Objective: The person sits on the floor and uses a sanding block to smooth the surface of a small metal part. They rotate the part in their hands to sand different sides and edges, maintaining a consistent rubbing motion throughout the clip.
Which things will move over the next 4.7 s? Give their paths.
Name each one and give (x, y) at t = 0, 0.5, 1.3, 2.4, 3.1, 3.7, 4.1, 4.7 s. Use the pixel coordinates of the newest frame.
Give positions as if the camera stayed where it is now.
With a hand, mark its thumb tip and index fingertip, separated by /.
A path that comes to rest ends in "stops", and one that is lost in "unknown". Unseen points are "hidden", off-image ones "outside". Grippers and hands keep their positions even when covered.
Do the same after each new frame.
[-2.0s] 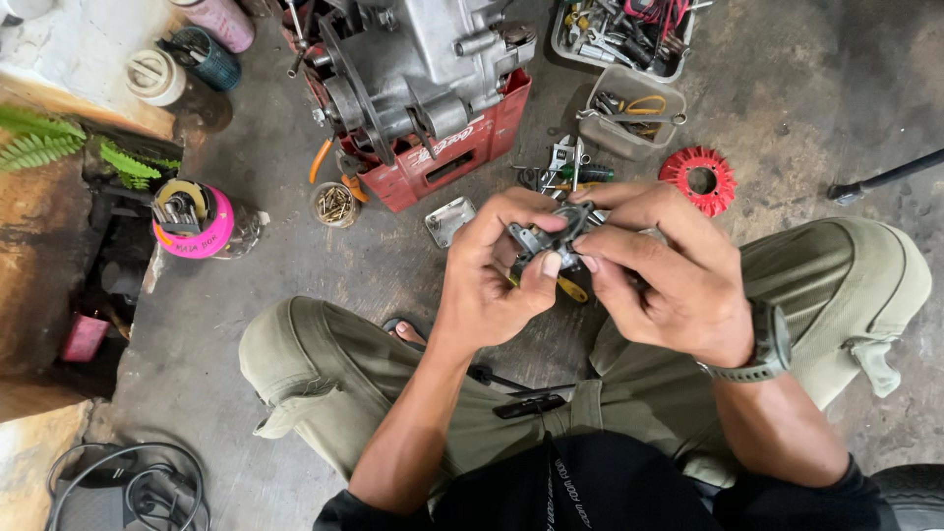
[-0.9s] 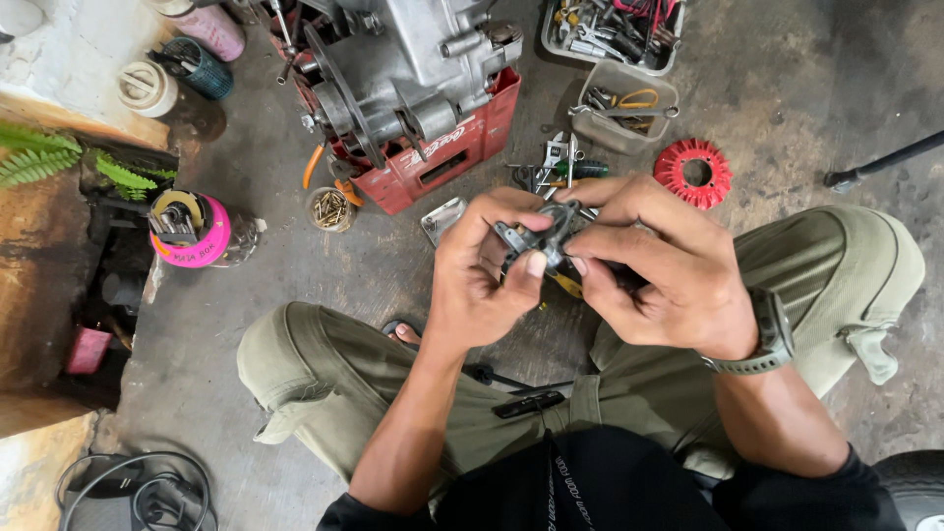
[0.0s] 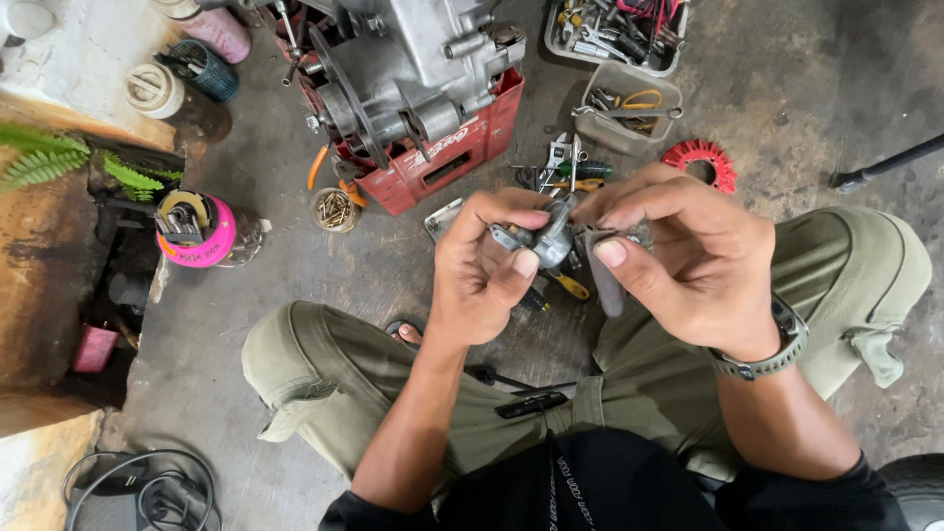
small grey metal carburetor body: (547, 240) (559, 220) (564, 232) (552, 228) (550, 225) (545, 226) (544, 228) (531, 232)
folded grey-brown sandpaper block: (605, 270) (586, 262) (626, 205) (588, 225) (592, 204) (575, 238) (579, 242) (622, 223)
left hand: (529, 254)/(537, 221) (554, 257)/(545, 224) (545, 256)/(550, 213) (541, 251)/(547, 216) (541, 252)/(548, 220) (538, 246)/(544, 208) (537, 246)/(543, 208) (518, 250)/(520, 206)
right hand: (603, 249)/(609, 230) (589, 228)/(602, 214) (656, 205)/(656, 209) (588, 277)/(566, 265) (595, 253)/(570, 267) (563, 286)/(564, 269) (586, 269)/(576, 255) (598, 285)/(591, 291)

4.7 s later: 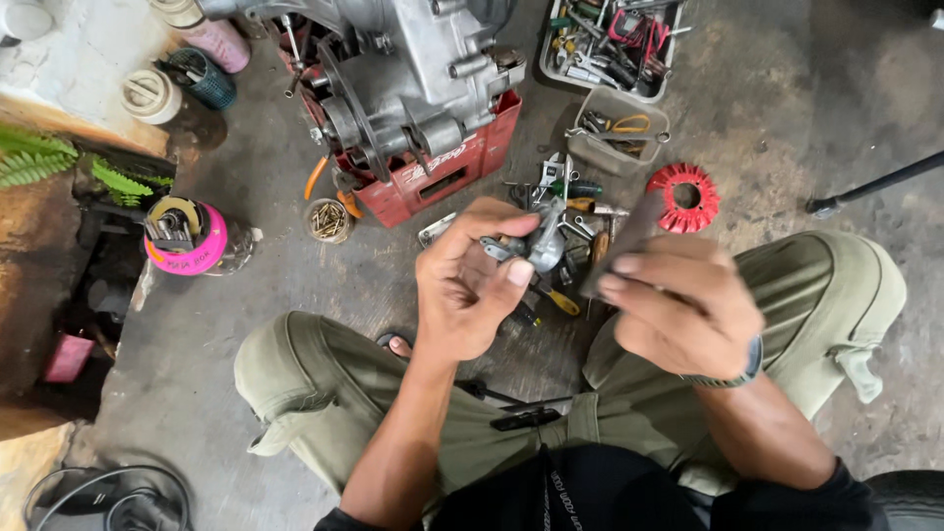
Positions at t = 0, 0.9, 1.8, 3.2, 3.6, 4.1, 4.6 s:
small grey metal carburetor body: (540, 245) (555, 236) (565, 238) (572, 244) (567, 237) stops
folded grey-brown sandpaper block: (627, 239) (592, 234) (595, 252) (596, 255) (589, 258) (588, 245) (590, 245)
left hand: (527, 261)/(530, 219) (541, 254)/(537, 204) (546, 259)/(550, 239) (553, 262)/(558, 246) (551, 261)/(556, 245) stops
right hand: (603, 297)/(595, 303) (605, 263)/(585, 266) (617, 248)/(593, 256) (619, 254)/(601, 262) (599, 293)/(588, 278) (598, 306)/(588, 291) (600, 299)/(591, 285)

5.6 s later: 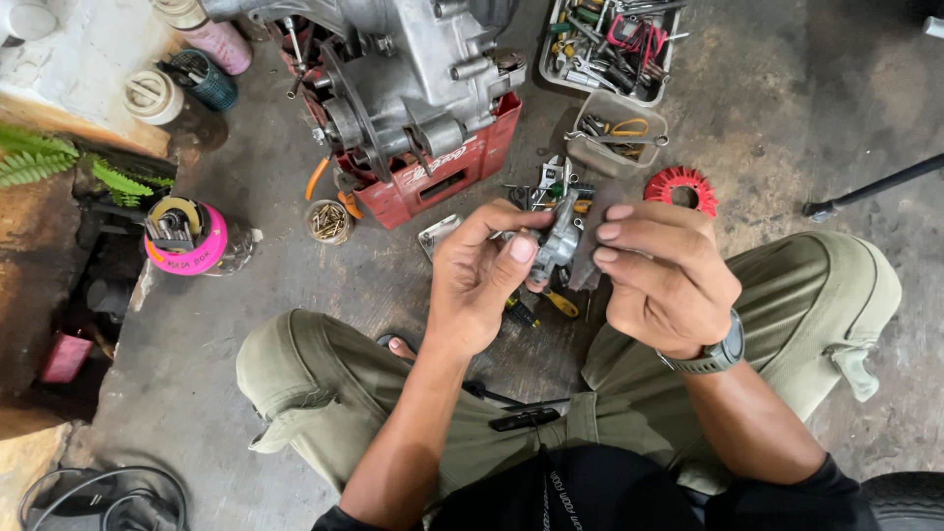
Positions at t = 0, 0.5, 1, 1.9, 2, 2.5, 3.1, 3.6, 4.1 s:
small grey metal carburetor body: (558, 242) (557, 246) (572, 231) (555, 230) (553, 228) (548, 226) (541, 230) (544, 231) (546, 242)
folded grey-brown sandpaper block: (594, 233) (590, 244) (616, 242) (583, 228) (578, 226) (573, 227) (564, 239) (568, 236) (568, 257)
left hand: (526, 241)/(542, 220) (532, 245)/(543, 219) (542, 248)/(557, 211) (554, 252)/(544, 210) (546, 249)/(547, 206) (538, 245)/(539, 205) (529, 246)/(540, 200) (529, 246)/(540, 203) (520, 260)/(552, 213)
right hand: (602, 245)/(597, 257) (613, 250)/(603, 268) (622, 254)/(632, 238) (596, 243)/(603, 213) (588, 238)/(598, 218) (582, 235)/(594, 243) (578, 241)/(597, 246) (574, 247)/(591, 249) (581, 264)/(597, 259)

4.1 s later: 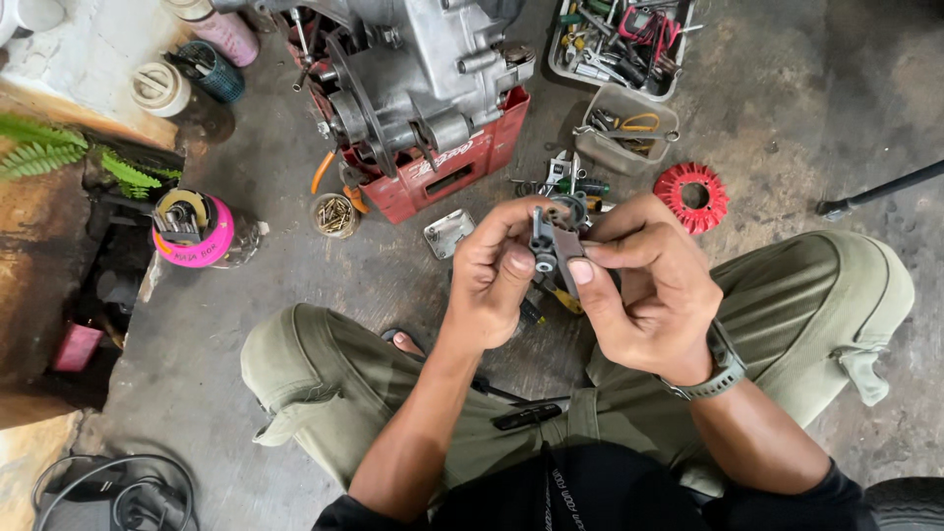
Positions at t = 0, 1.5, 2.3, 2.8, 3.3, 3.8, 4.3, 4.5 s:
small grey metal carburetor body: (547, 240) (542, 236) (552, 232) (545, 232) (541, 239) (544, 223) (552, 213) (556, 216)
folded grey-brown sandpaper block: (569, 257) (578, 233) (579, 230) (574, 239) (600, 226) (593, 237) (586, 228) (607, 226)
left hand: (520, 259)/(554, 211) (522, 254)/(544, 209) (538, 254)/(546, 211) (538, 244)/(538, 207) (516, 260)/(545, 213) (512, 244)/(549, 205) (560, 253)/(546, 178) (542, 233)/(547, 212)
right hand: (583, 263)/(599, 259) (589, 247)/(611, 243) (590, 234)/(609, 244) (591, 241)/(616, 251) (610, 238)/(622, 221) (612, 244)/(611, 222) (600, 234)/(601, 217) (604, 225)/(613, 214)

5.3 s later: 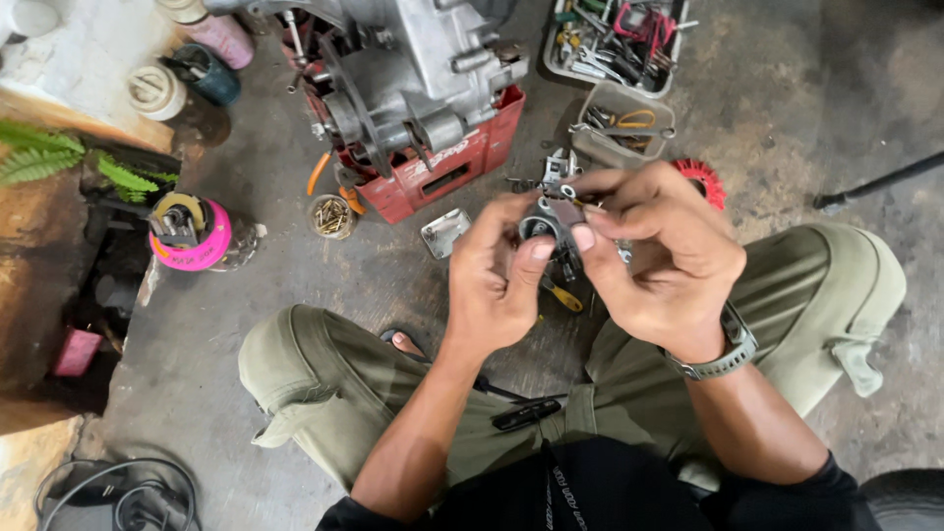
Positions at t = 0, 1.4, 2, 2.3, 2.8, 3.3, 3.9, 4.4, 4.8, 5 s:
folded grey-brown sandpaper block: (568, 221) (564, 219) (563, 221) (564, 220) (555, 219) (557, 218) (632, 237) (610, 233) (597, 226) (608, 224)
left hand: (547, 243)/(555, 212) (556, 241)/(548, 201) (565, 248)/(556, 230) (564, 251)/(552, 222) (563, 257)/(550, 217) (541, 243)/(538, 200) (522, 236)/(547, 184) (550, 255)/(541, 205) (554, 259)/(534, 219) (556, 264)/(531, 223)
right hand: (584, 229)/(605, 237) (584, 235)/(595, 233) (583, 231)/(589, 216) (585, 233)/(588, 216) (581, 231)/(580, 216) (572, 231)/(579, 220) (648, 241)/(666, 235) (627, 247)/(637, 234) (611, 232)/(626, 220) (615, 228)/(628, 211)

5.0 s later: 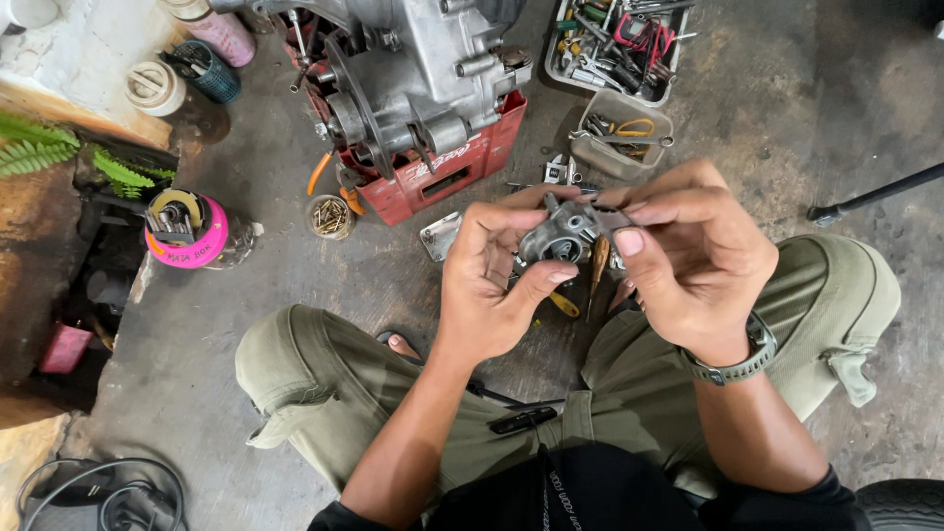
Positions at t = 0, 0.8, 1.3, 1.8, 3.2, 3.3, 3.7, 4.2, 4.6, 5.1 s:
folded grey-brown sandpaper block: (615, 230) (601, 206) (596, 214) (594, 218) (584, 249) (581, 250) (592, 247) (596, 239) stops
left hand: (564, 268)/(539, 227) (589, 279)/(564, 200) (583, 280)/(561, 200) (579, 281)/(561, 200) (582, 283)/(533, 196) (583, 275)/(536, 199) (572, 267)/(549, 204) (580, 264)/(544, 194) (581, 264)/(547, 205) (578, 263)/(544, 208)
right hand: (623, 234)/(635, 218) (609, 222)/(639, 239) (603, 228)/(632, 235) (607, 231)/(637, 242) (607, 257)/(607, 231) (595, 268)/(596, 235) (595, 257)/(602, 239) (598, 252)/(604, 228) (605, 247)/(610, 221) (600, 243)/(605, 217)

